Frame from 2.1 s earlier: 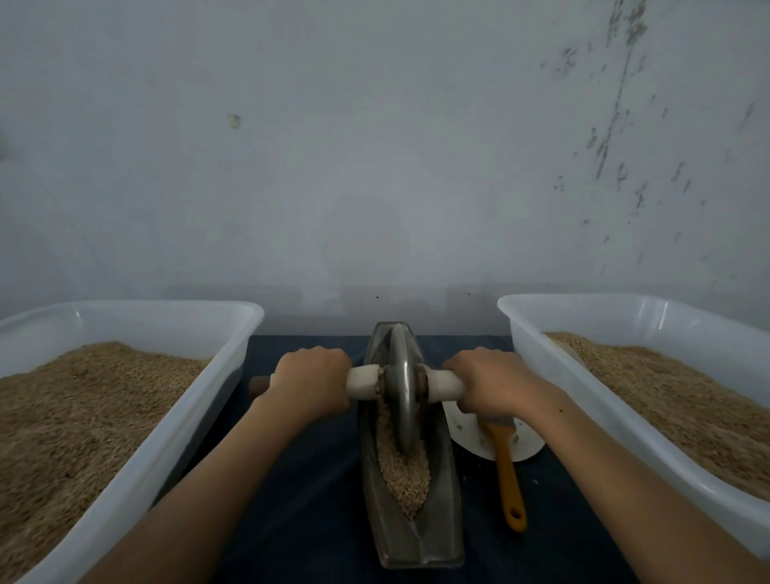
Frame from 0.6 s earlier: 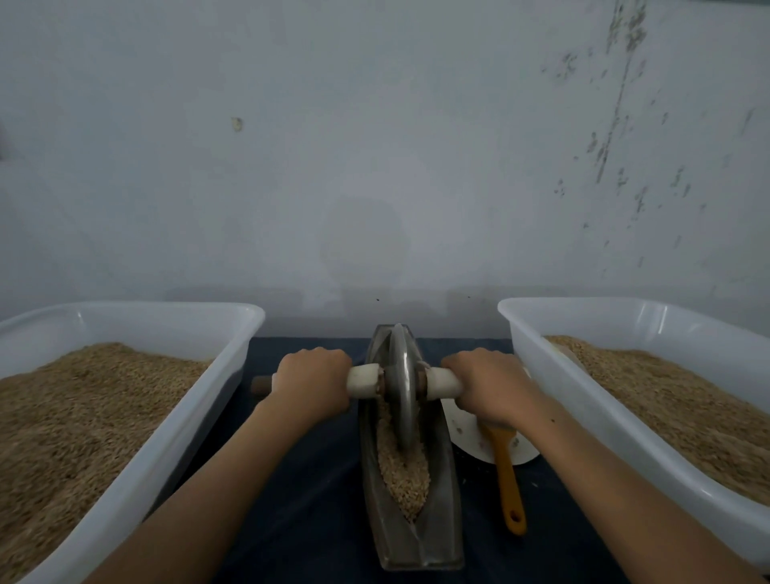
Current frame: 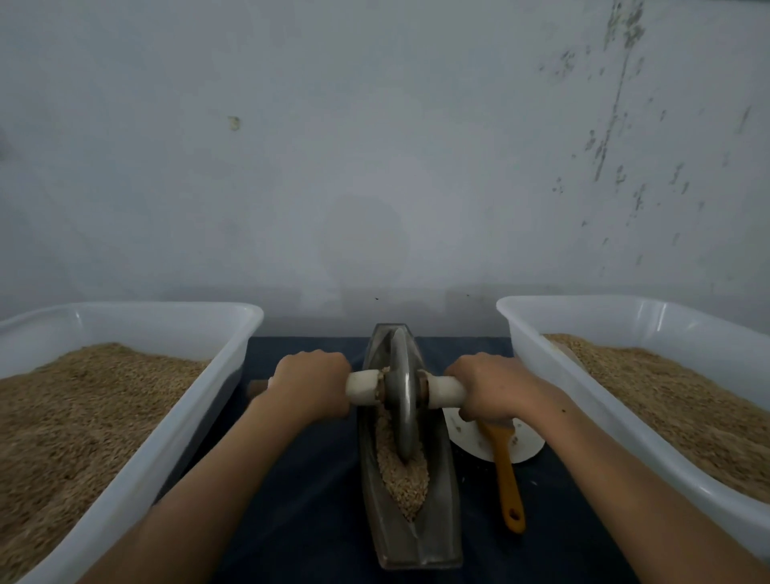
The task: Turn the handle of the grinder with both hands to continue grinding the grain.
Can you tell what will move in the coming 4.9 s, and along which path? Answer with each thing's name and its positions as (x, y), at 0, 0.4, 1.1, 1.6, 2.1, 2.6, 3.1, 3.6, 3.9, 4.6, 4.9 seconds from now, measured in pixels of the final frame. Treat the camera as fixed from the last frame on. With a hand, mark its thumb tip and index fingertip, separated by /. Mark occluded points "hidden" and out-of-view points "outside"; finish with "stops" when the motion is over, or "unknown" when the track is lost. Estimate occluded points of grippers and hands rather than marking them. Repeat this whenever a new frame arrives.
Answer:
left hand: (343, 400)/(340, 376) (340, 411)/(336, 380) (340, 405)/(337, 377) (345, 383)/(342, 366) (340, 412)/(337, 384) (338, 417)/(335, 384) (339, 381)/(338, 365) (341, 383)/(341, 366) (337, 412)/(339, 382) (340, 400)/(338, 374) (340, 415)/(339, 388)
right hand: (457, 409)/(444, 392) (457, 406)/(444, 389) (457, 400)/(443, 386) (448, 381)/(438, 373) (460, 412)/(444, 394) (462, 418)/(448, 400) (449, 384)/(441, 378) (451, 393)/(440, 382) (454, 403)/(440, 386) (453, 395)/(439, 384) (455, 413)/(440, 395)

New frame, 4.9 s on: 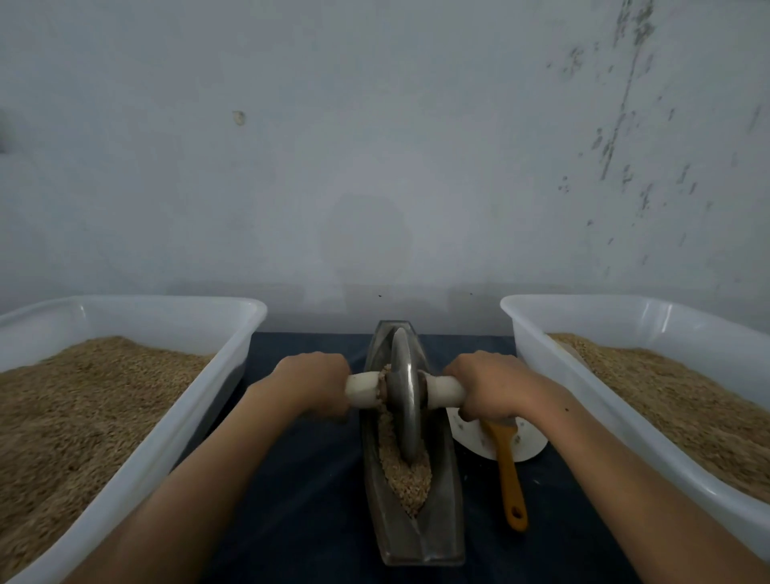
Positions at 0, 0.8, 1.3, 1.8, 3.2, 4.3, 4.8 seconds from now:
left hand: (343, 411)/(341, 384) (343, 396)/(341, 371) (343, 415)/(339, 382) (348, 387)/(344, 366) (350, 380)/(350, 363) (345, 413)/(344, 384) (343, 398)/(344, 371)
right hand: (458, 410)/(443, 393) (455, 396)/(442, 385) (462, 419)/(444, 395) (454, 391)/(439, 378) (447, 377)/(441, 374) (458, 414)/(442, 391) (451, 392)/(440, 378)

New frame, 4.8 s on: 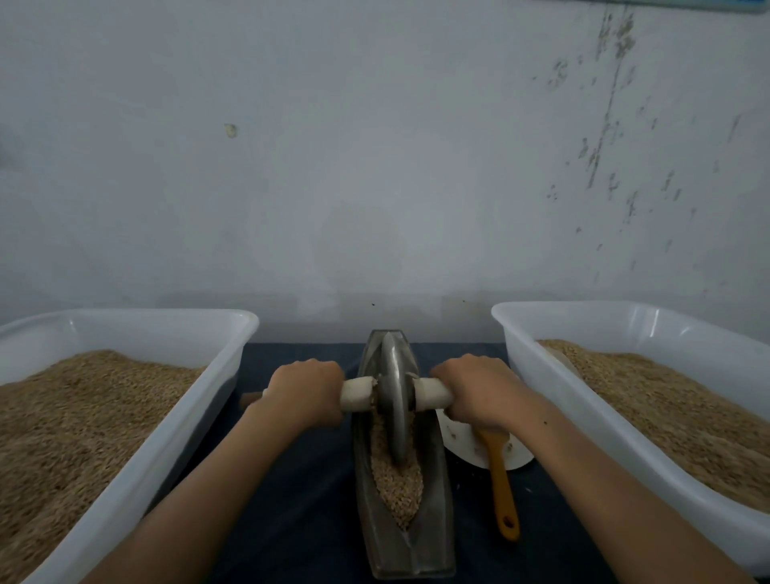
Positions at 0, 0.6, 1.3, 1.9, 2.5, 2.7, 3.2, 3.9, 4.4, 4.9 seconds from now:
left hand: (336, 409)/(336, 382) (339, 393)/(337, 376) (343, 388)/(343, 373) (340, 397)/(340, 376) (336, 430)/(336, 398) (339, 411)/(336, 384) (335, 425)/(333, 392) (337, 409)/(337, 382) (343, 379)/(342, 365) (334, 428)/(332, 396)
right hand: (444, 401)/(432, 387) (440, 386)/(431, 380) (437, 380)/(432, 375) (443, 393)/(432, 388) (453, 428)/(435, 404) (446, 405)/(433, 393) (451, 424)/(434, 403) (446, 408)/(430, 391) (441, 384)/(431, 379) (450, 425)/(432, 401)

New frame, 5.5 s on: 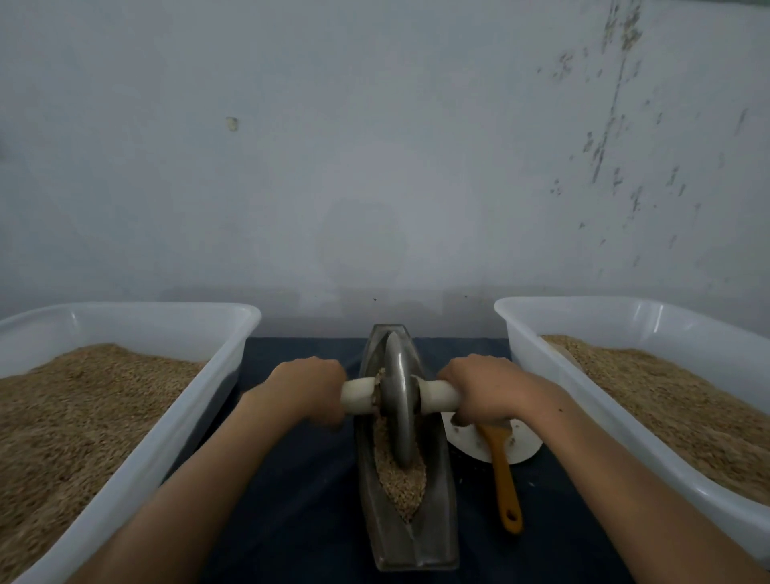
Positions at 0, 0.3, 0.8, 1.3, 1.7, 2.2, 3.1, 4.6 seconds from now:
metal grinding wheel with white handles: (399, 396) (399, 388) (400, 397) (401, 378) (402, 399) (400, 383) (401, 396) (400, 393)
left hand: (337, 417)/(336, 387) (341, 397)/(340, 374) (337, 419)/(334, 387) (347, 372)/(345, 359) (338, 422)/(335, 390) (342, 393)/(340, 370) (338, 415)/(335, 385) (338, 414)/(335, 384)
right hand: (452, 418)/(436, 394) (447, 397)/(433, 385) (452, 419)/(434, 395) (441, 374)/(434, 372) (453, 421)/(437, 396) (443, 384)/(434, 377) (452, 416)/(435, 396) (451, 410)/(435, 391)

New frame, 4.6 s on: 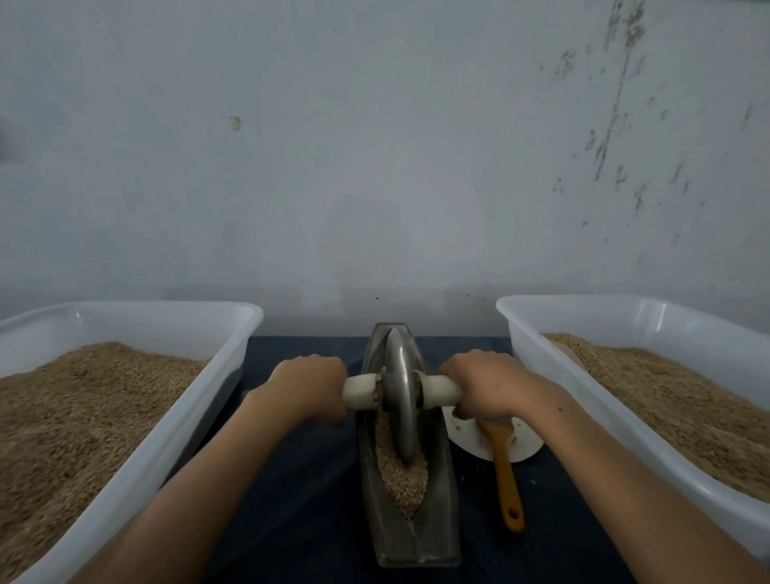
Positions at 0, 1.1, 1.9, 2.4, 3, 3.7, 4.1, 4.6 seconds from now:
metal grinding wheel with white handles: (402, 391) (401, 381) (398, 376) (405, 397) (404, 395) (403, 396) (399, 379) (406, 399)
left hand: (339, 412)/(337, 382) (342, 388)/(340, 370) (342, 375)/(344, 363) (339, 415)/(337, 383) (338, 414)/(334, 382) (338, 413)/(335, 384) (340, 380)/(340, 366) (336, 418)/(332, 387)
right hand: (453, 409)/(437, 389) (444, 382)/(436, 377) (441, 374)/(436, 370) (456, 424)/(441, 399) (454, 416)/(438, 395) (452, 421)/(436, 397) (442, 380)/(433, 374) (455, 426)/(439, 403)

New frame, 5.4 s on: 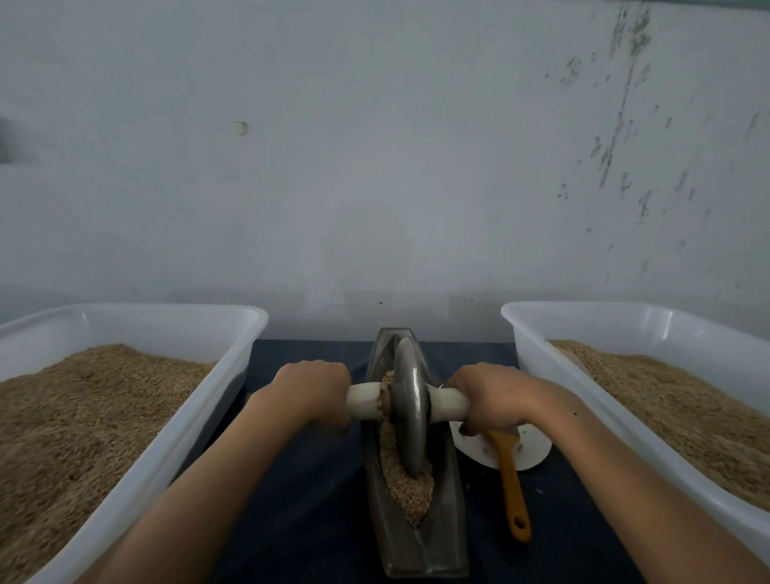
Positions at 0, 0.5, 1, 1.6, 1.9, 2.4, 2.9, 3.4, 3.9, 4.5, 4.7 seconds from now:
metal grinding wheel with white handles: (410, 403) (408, 395) (406, 386) (407, 397) (407, 383) (407, 393) (408, 402) (405, 382) (406, 393) (409, 402) (403, 388)
left hand: (341, 422)/(338, 390) (343, 412)/(339, 382) (345, 391)/(343, 372) (343, 413)/(339, 382) (345, 380)/(345, 366) (343, 402)/(342, 377) (340, 418)/(336, 385) (346, 378)/(346, 365) (342, 398)/(340, 380) (343, 421)/(338, 387) (343, 392)/(341, 376)
right hand: (461, 431)/(442, 408) (454, 406)/(439, 396) (450, 388)/(442, 386) (457, 410)/(441, 397) (447, 382)/(443, 380) (456, 403)/(441, 391) (460, 429)/(447, 404) (449, 382)/(445, 380) (456, 405)/(445, 393) (462, 429)/(447, 406) (449, 390)/(440, 383)

